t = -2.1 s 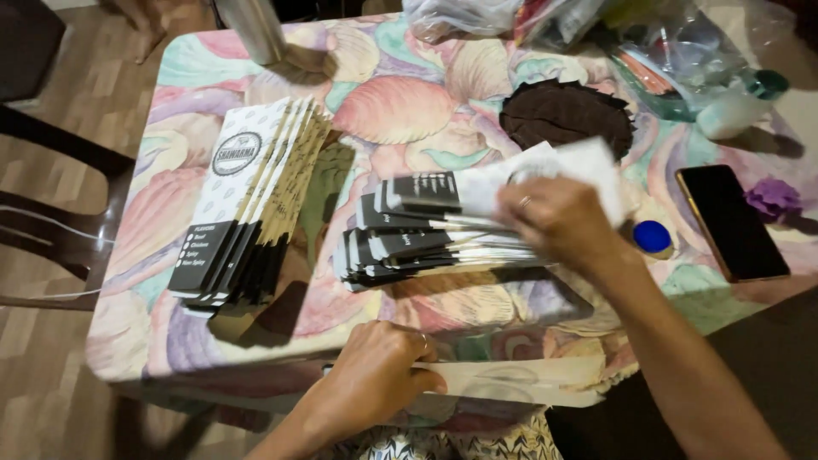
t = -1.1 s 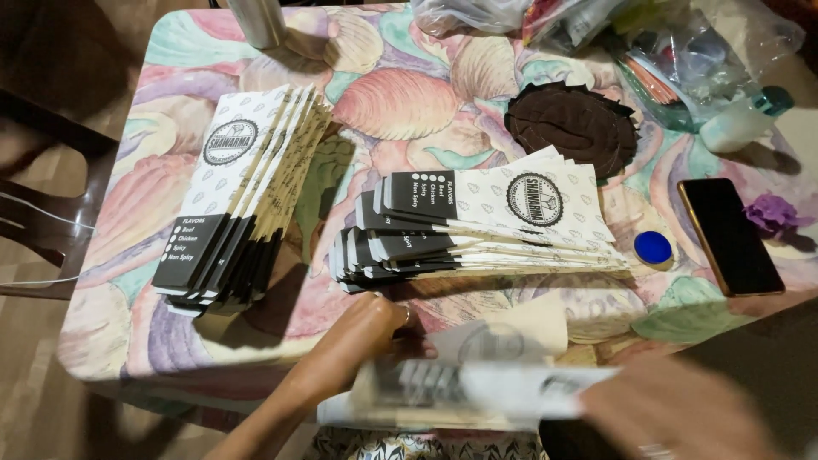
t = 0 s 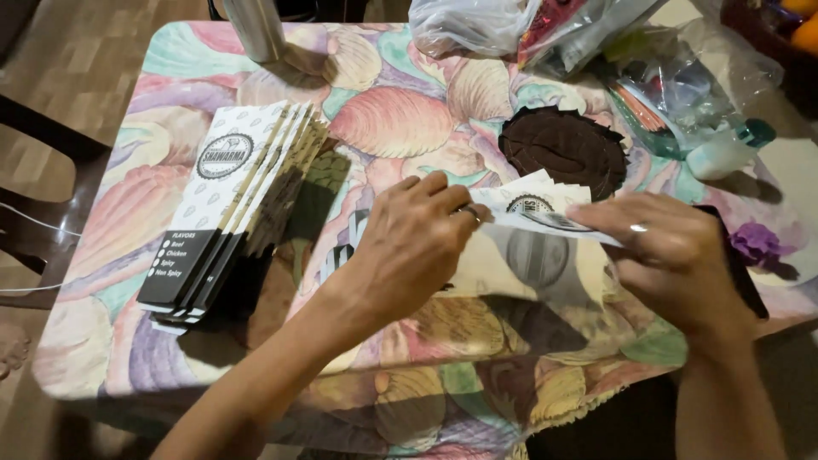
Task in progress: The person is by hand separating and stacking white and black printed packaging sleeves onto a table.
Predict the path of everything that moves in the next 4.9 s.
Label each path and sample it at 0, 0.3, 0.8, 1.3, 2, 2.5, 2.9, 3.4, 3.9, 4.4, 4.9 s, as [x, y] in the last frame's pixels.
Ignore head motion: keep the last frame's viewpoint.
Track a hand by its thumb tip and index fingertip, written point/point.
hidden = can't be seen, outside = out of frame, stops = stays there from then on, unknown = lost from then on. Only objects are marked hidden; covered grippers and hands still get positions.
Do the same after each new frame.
stack of white and black printed sleeves: [492, 256] [488, 247] [482, 256] [485, 272] [463, 294] [456, 307] [495, 313] stops
bundle of white and black printed sleeves: hidden hidden hidden hidden hidden hidden [217, 191] [468, 323] [512, 408] [534, 424] outside
white and black printed sleeve: [505, 243] [482, 236] [479, 250] [482, 265] [471, 286] [481, 288] [488, 287] [488, 287] [488, 287] [488, 287] hidden
left hand: [470, 226]/[479, 220] [471, 311]/[471, 208] [439, 313]/[437, 217] [439, 333]/[427, 256] [453, 326]/[440, 261] [285, 216]/[241, 209] [234, 222]/[185, 197] [384, 373]/[386, 364] [467, 432]/[454, 430] [486, 459]/[455, 451] [479, 247]/[474, 246]
right hand: [601, 243]/[572, 224] [537, 317]/[518, 213] [509, 319]/[472, 201] [512, 328]/[467, 223] [494, 304]/[481, 251] [531, 308]/[531, 243] [566, 319]/[559, 258] [635, 402]/[685, 311] [572, 439]/[588, 383] [597, 442]/[617, 435] outside

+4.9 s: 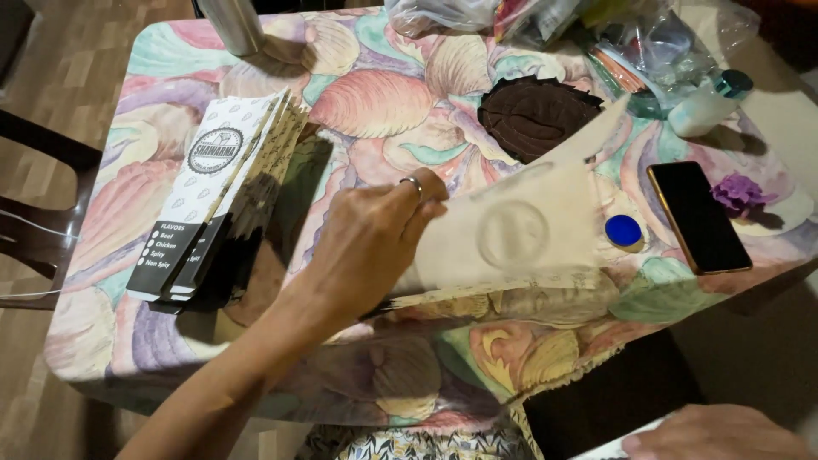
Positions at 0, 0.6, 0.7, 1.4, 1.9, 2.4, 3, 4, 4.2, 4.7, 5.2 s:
bundle of white and black printed sleeves: [620, 447] [549, 379] [538, 370] [523, 366] [524, 379] [512, 401] [521, 401] [517, 374] [521, 378] [541, 414] [587, 436]
white and black printed sleeve: [479, 230] [450, 244] [450, 244] [450, 244] [450, 244] hidden hidden hidden hidden hidden hidden
white and black printed sleeve: hidden hidden hidden hidden hidden [504, 215] [467, 248] [459, 251] [459, 251] hidden hidden
white and black printed sleeve: hidden hidden hidden hidden hidden hidden hidden hidden hidden [509, 285] [465, 240]
left hand: [442, 208]/[437, 207] [506, 346]/[477, 348] [487, 370]/[477, 373] [486, 376]/[478, 375] [497, 400]/[473, 391] [477, 189]/[458, 200] [493, 306]/[462, 286] [494, 375]/[480, 373] [501, 382]/[485, 378] [486, 235]/[482, 246] [462, 267]/[438, 267]
right hand: outside/[637, 443] [594, 370]/[614, 366] [577, 363]/[598, 356] [582, 381]/[599, 349] [572, 389]/[584, 382] [631, 444]/[644, 405] [615, 411]/[591, 394] [616, 385]/[554, 370] [613, 380]/[552, 362] outside/[638, 402] [627, 449]/[605, 421]

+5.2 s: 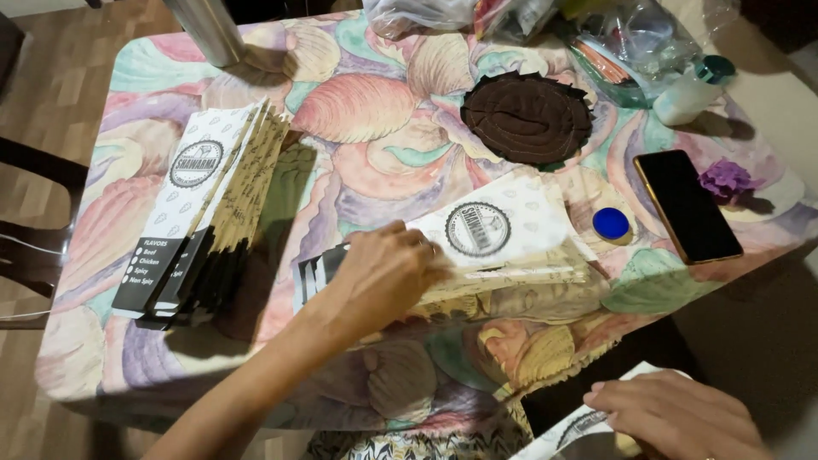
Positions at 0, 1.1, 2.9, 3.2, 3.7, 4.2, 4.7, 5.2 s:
bundle of white and black printed sleeves: [575, 432] [495, 373] [531, 429] [506, 370] [486, 378] [488, 378] [490, 383] [532, 421]
left hand: [447, 267]/[425, 268] [485, 394]/[472, 391] [462, 277]/[450, 269] [485, 391]/[471, 393] [478, 391]/[455, 381] [485, 405]/[456, 395] [463, 388]/[449, 401] [411, 187]/[428, 181]
right hand: [614, 444]/[592, 416] [527, 389]/[518, 370] [563, 449]/[546, 416] [534, 376]/[528, 366] [503, 376]/[502, 356] [497, 375]/[500, 362] [511, 391]/[500, 381] outside/[555, 442]

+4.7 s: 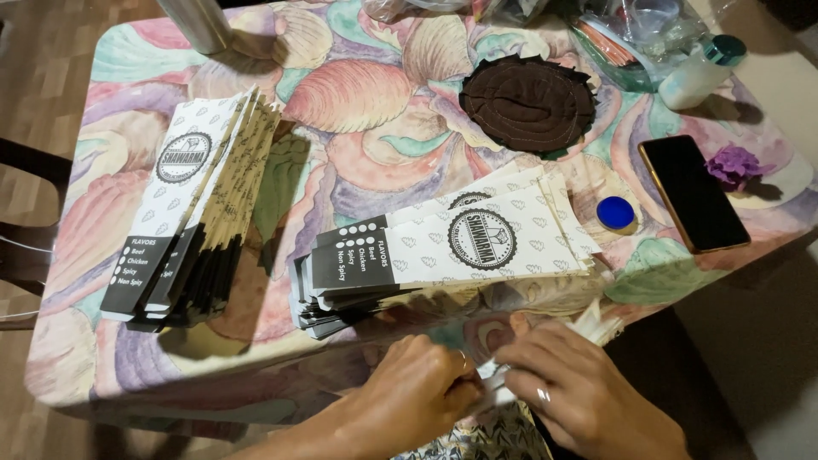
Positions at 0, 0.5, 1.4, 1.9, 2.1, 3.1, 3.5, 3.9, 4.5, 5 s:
bundle of white and black printed sleeves: [495, 379] [537, 416] [491, 373] [486, 373] [485, 368] [555, 420] [560, 438] [511, 397] [465, 355] [459, 356]
white and black printed sleeve: hidden [441, 233] [435, 249] [435, 249] [435, 249] [435, 249] hidden hidden hidden hidden
white and black printed sleeve: hidden hidden hidden hidden hidden [512, 321] [453, 213] [449, 238] stops
left hand: [466, 384]/[453, 398] [409, 180]/[427, 173] [421, 356]/[442, 376] [475, 370]/[455, 356] [478, 378]/[461, 365] [453, 326]/[466, 344] [414, 175]/[406, 189] [450, 276]/[424, 264] [432, 282]/[429, 237] [420, 264]/[423, 253]
right hand: [517, 389]/[505, 378] outside/[560, 437] [519, 362]/[502, 348] [501, 365]/[495, 344] [496, 368]/[492, 342] outside/[574, 438] outside/[570, 441] [561, 426]/[556, 407] [484, 347]/[460, 290] [472, 343]/[452, 281]

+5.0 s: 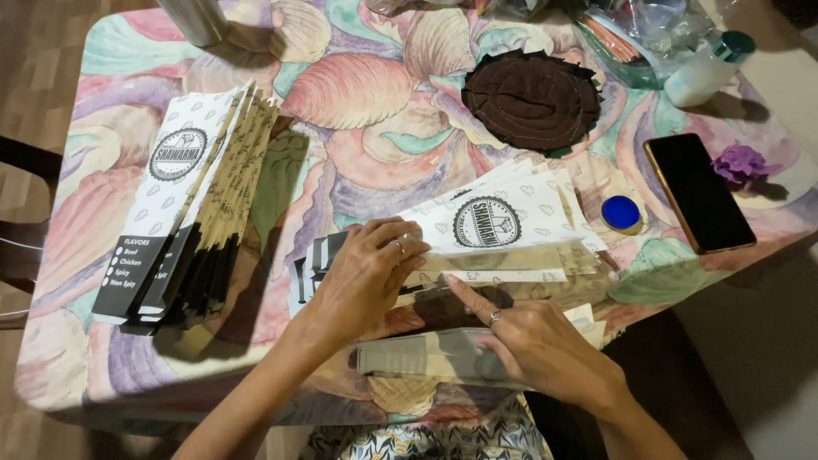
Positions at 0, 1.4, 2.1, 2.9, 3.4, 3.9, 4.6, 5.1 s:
bundle of white and black printed sleeves: [463, 354] [561, 358] [528, 387] [511, 417] [582, 420] [499, 364] [496, 366] [502, 406]
white and black printed sleeve: hidden hidden hidden [496, 346] [453, 222] [448, 233] stops
left hand: [424, 262]/[427, 250] [424, 335]/[398, 241] [504, 398]/[492, 403] [491, 387]/[483, 381] [412, 223]/[426, 215] [482, 378]/[448, 383] [486, 386]/[454, 376] [451, 281]/[455, 292]
right hand: [476, 341]/[455, 278] [576, 341]/[546, 236] [548, 394]/[515, 353] [559, 414]/[545, 383] [591, 444]/[577, 436] [531, 367]/[526, 372] [507, 376]/[500, 348] [552, 429]/[540, 404]

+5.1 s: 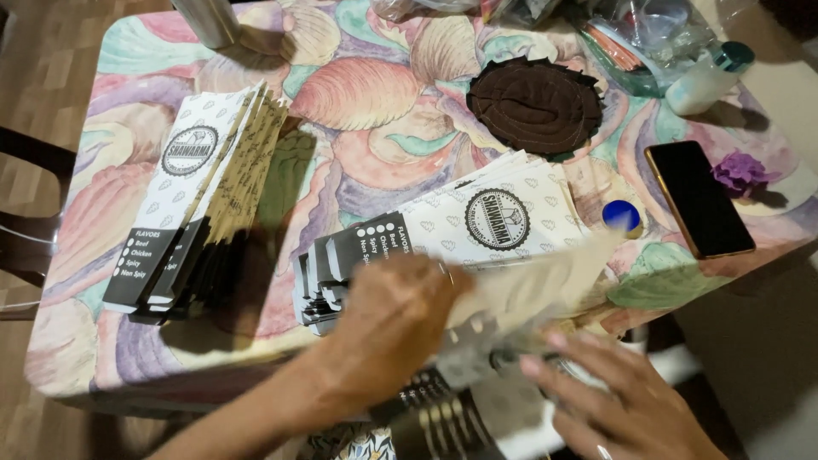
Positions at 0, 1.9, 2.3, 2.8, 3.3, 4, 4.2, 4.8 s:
bundle of white and black printed sleeves: [505, 402] hidden [565, 405] [494, 376] [501, 375] [443, 403] [441, 405] [450, 394]
white and black printed sleeve: [498, 294] [462, 209] [462, 209] [462, 209] [462, 209] [462, 209] hidden hidden
white and black printed sleeve: hidden [460, 271] [460, 237] [452, 255] [452, 255] [452, 255] [452, 255] hidden
white and black printed sleeve: hidden hidden hidden hidden hidden [573, 354] [537, 225] [434, 265]
left hand: [457, 279]/[461, 289] [436, 221]/[436, 233] [428, 231]/[432, 229] [484, 340]/[476, 303] [486, 377]/[463, 379] [438, 366]/[397, 378] [402, 393]/[389, 394] [401, 397]/[389, 399]

